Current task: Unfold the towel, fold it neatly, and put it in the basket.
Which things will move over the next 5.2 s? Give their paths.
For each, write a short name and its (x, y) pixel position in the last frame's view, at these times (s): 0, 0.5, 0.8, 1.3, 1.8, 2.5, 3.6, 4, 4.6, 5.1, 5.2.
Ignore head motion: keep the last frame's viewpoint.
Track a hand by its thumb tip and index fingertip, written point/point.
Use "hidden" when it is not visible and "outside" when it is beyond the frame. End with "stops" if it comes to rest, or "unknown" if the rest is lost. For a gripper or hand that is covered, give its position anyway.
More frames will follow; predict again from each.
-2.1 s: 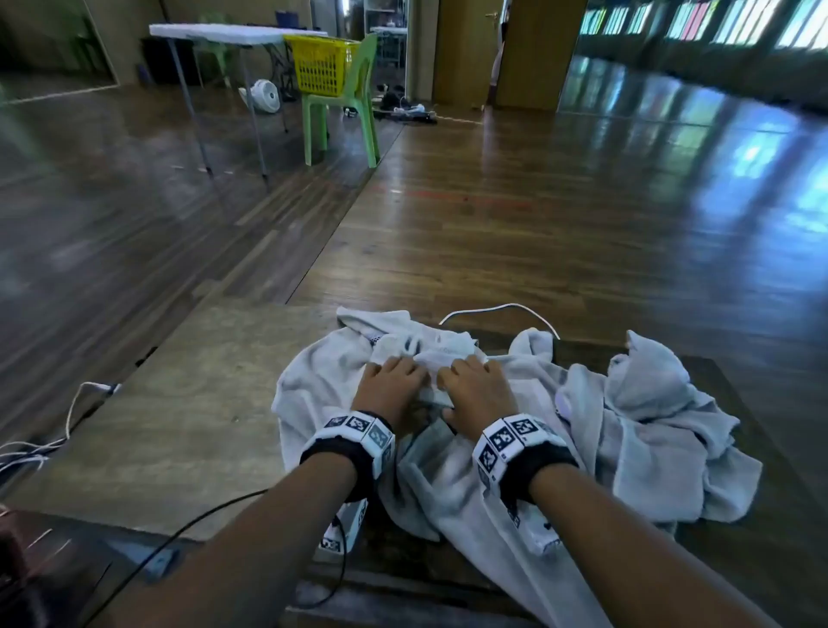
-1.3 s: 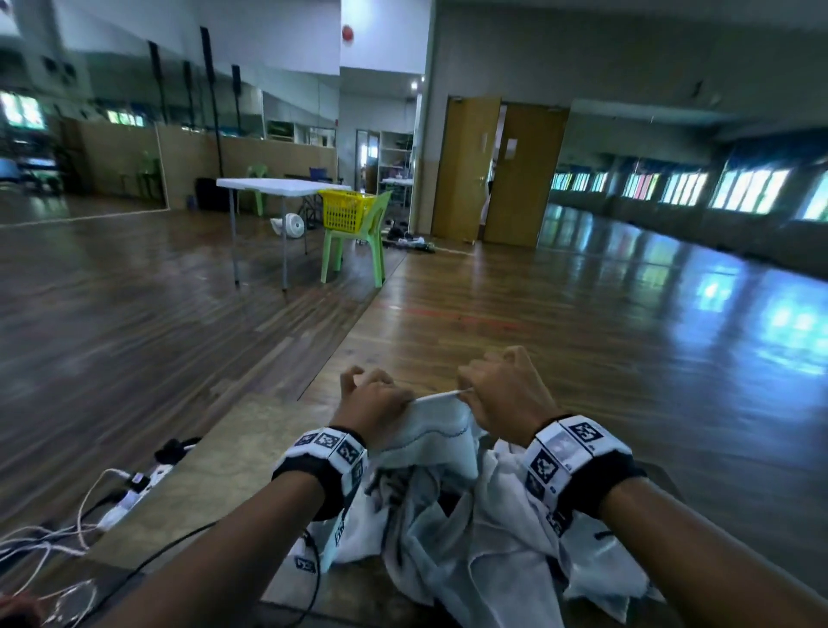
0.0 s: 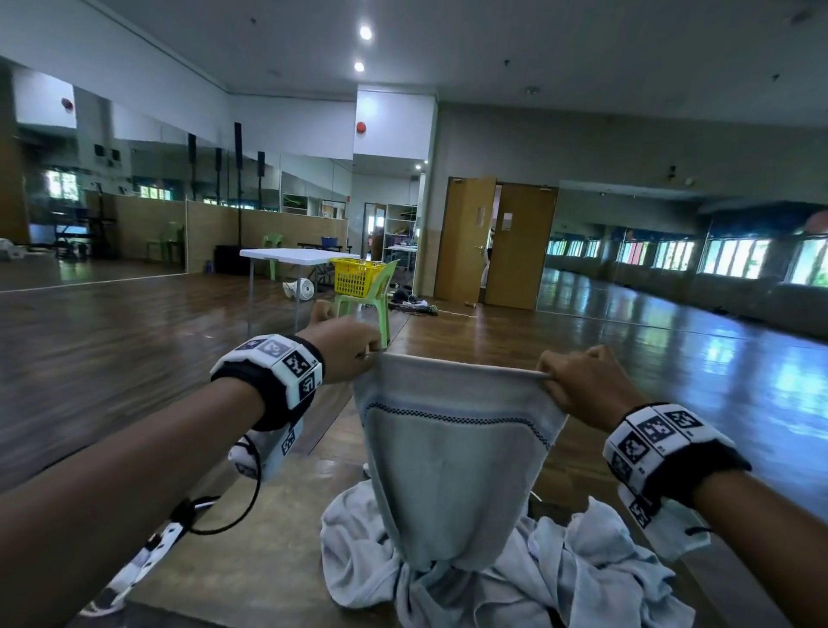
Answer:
white towel with checkered stripe: (455, 466) (479, 378) (504, 299) (503, 342) (485, 349) (471, 462) (437, 620) (437, 622) (445, 601) outside outside
left hand: (378, 348)/(373, 359) (379, 196)/(379, 206) (379, 22)/(384, 35) (389, 161)/(385, 172) (382, 167)/(390, 178) (372, 320)/(371, 326) (375, 530)/(376, 533) (381, 539)/(374, 541) (363, 523)/(361, 519) (341, 542)/(344, 535) (343, 533)/(344, 531)
right hand: (543, 374)/(543, 378) (637, 224)/(635, 227) (732, 43)/(728, 41) (642, 193)/(639, 195) (627, 193)/(623, 195) (592, 351)/(595, 349) (526, 559)/(514, 571) (519, 562)/(514, 576) (554, 561)/(544, 559) (578, 587)/(570, 585) (585, 579)/(568, 567)

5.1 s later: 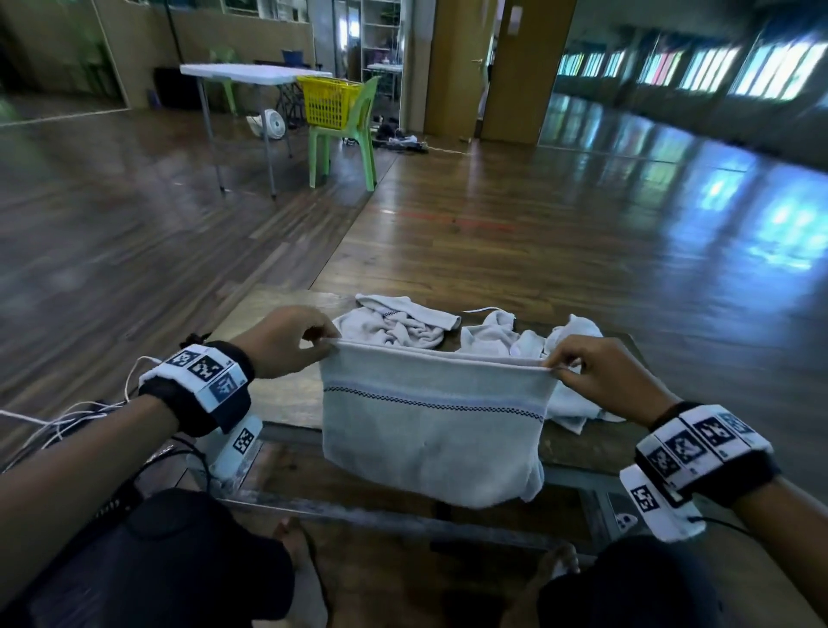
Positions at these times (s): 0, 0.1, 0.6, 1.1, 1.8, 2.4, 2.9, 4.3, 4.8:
white towel with checkered stripe: (433, 421) (435, 413) (445, 383) (461, 307) (442, 414) (441, 410) (439, 403) (445, 394) (444, 393)
left hand: (332, 345)/(336, 340) (333, 337)/(334, 336) (354, 287)/(358, 282) (353, 293)/(354, 289) (362, 376)/(361, 374) (371, 363)/(372, 362) (366, 364)/(364, 360) (362, 418)/(362, 418) (354, 405)/(359, 408)
right hand: (556, 371)/(548, 369) (564, 364)/(549, 356) (568, 320)/(556, 317) (585, 312)/(574, 309) (521, 391)/(516, 389) (510, 384)/(503, 383) (518, 374)/(513, 371) (532, 448)/(522, 436) (534, 430)/(530, 429)

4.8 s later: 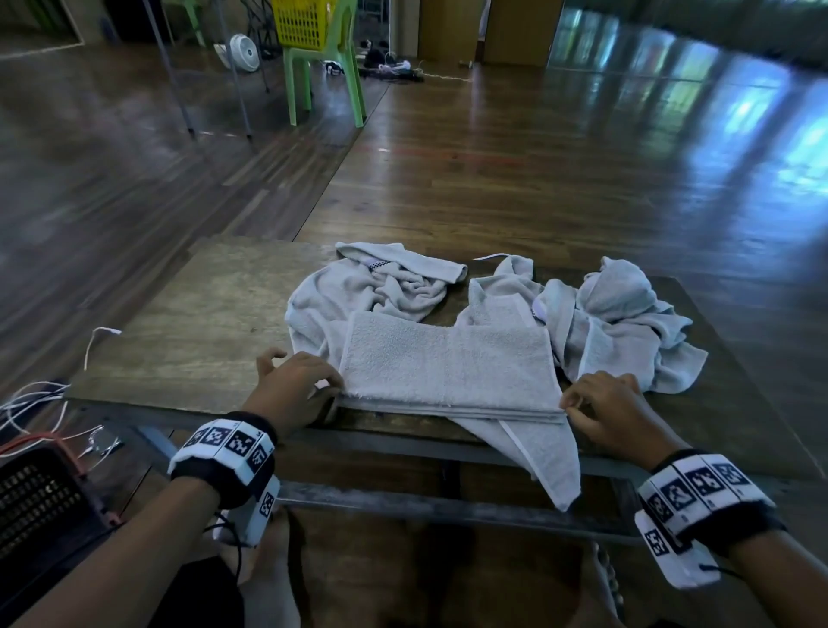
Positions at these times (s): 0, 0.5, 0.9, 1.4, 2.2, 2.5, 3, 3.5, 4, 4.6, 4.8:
white towel with checkered stripe: (450, 368) (450, 365) (448, 369) (446, 367) (403, 370) (380, 366) (393, 363) (399, 353) (443, 354) (451, 360) (454, 357)
left hand: (331, 388)/(338, 392) (428, 410)/(429, 409) (420, 409)/(421, 415) (383, 413)/(382, 407) (342, 382)/(331, 394) (342, 379)/(333, 384) (349, 379)/(341, 384) (321, 342)/(315, 345) (409, 371)/(408, 353) (483, 415)/(486, 401) (485, 414)/(493, 398)
right hand: (569, 411)/(565, 410) (496, 402)/(495, 399) (506, 412)/(504, 417) (515, 407)/(514, 407) (408, 336)/(406, 333) (362, 321)/(355, 310) (363, 306)/(360, 306) (370, 271)/(365, 267) (460, 301)/(451, 304) (489, 333)/(495, 329) (494, 324)/(500, 323)

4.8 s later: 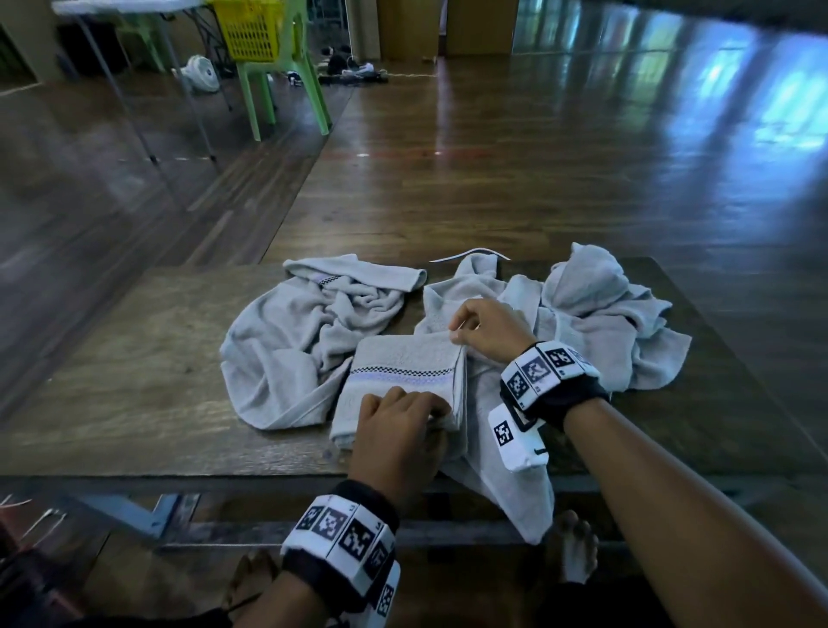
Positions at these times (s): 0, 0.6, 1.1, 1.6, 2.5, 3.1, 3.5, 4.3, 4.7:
white towel with checkered stripe: (404, 378) (405, 395) (418, 405) (390, 388) (389, 414) (401, 432) (401, 430) (403, 427) (404, 421)
left hand: (439, 443)/(446, 423) (371, 372)/(379, 361) (427, 379)/(428, 374) (387, 333)/(377, 308) (325, 355)/(318, 352) (346, 381)/(343, 369) (348, 377)/(346, 369) (350, 375)/(351, 377) (346, 372)/(343, 372)
right hand: (450, 334)/(455, 333) (462, 377)/(487, 398) (441, 382)/(478, 404) (407, 349)/(411, 336) (423, 330)/(425, 332) (430, 383)/(433, 364) (438, 369)/(439, 365) (433, 367)/(439, 365) (432, 358)/(436, 354)

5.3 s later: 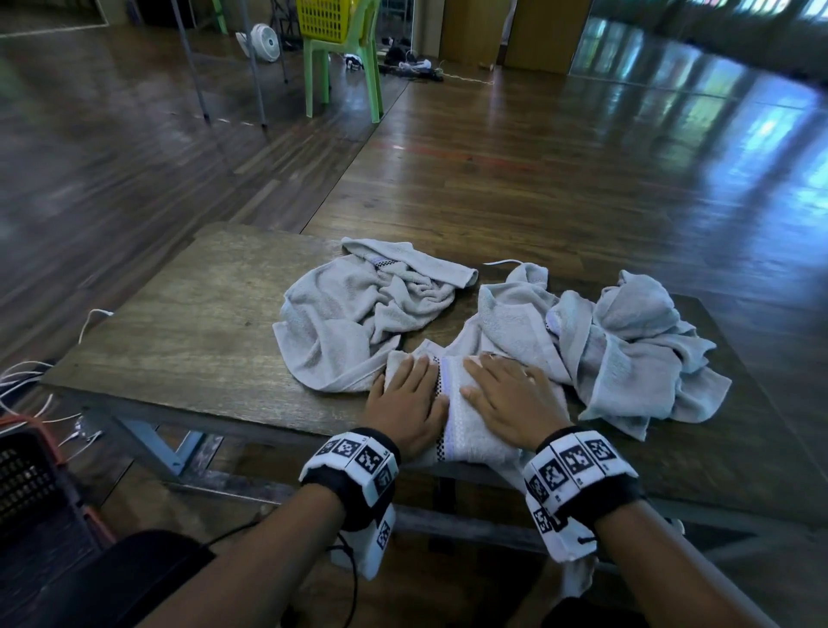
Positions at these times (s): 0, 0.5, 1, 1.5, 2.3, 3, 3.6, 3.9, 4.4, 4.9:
white towel with checkered stripe: (455, 412) (455, 411) (450, 411) (450, 406) (397, 417) outside outside outside (7, 548) (10, 556)
left hand: (445, 393)/(435, 358) (422, 385)/(412, 349) (408, 394)/(389, 386) (414, 381)/(408, 391) (305, 382)/(312, 367) outside outside outside outside outside
right hand: (466, 386)/(465, 358) (503, 370)/(504, 346) (480, 386)/(520, 417) (486, 389)/(494, 397) (482, 383)/(470, 394) (10, 474)/outside outside outside (36, 511)/(42, 517) (31, 531)/(27, 506)

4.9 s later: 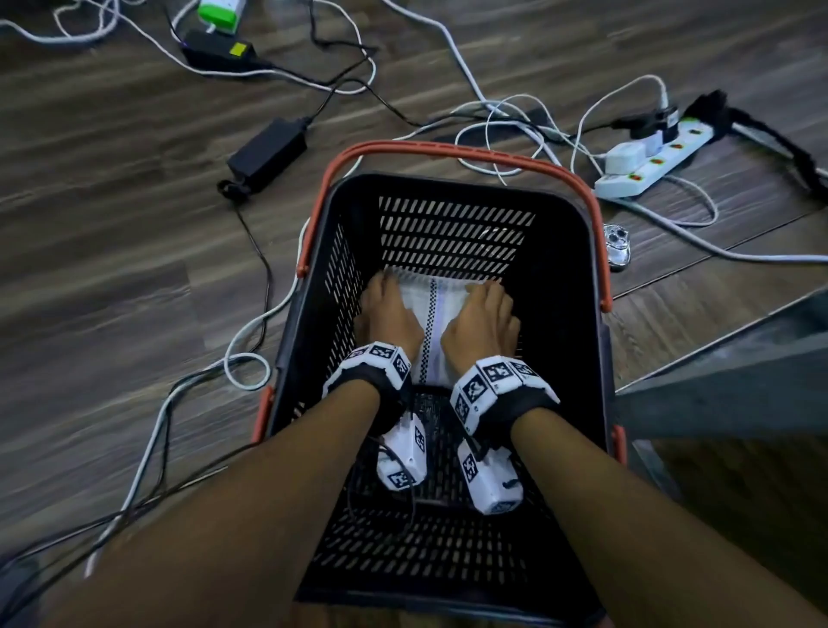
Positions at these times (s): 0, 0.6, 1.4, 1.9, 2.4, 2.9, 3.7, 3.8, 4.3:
left hand: (402, 306)/(390, 266) (420, 341)/(409, 343) unknown
right hand: (465, 321)/(475, 285) (468, 359)/(484, 358) unknown

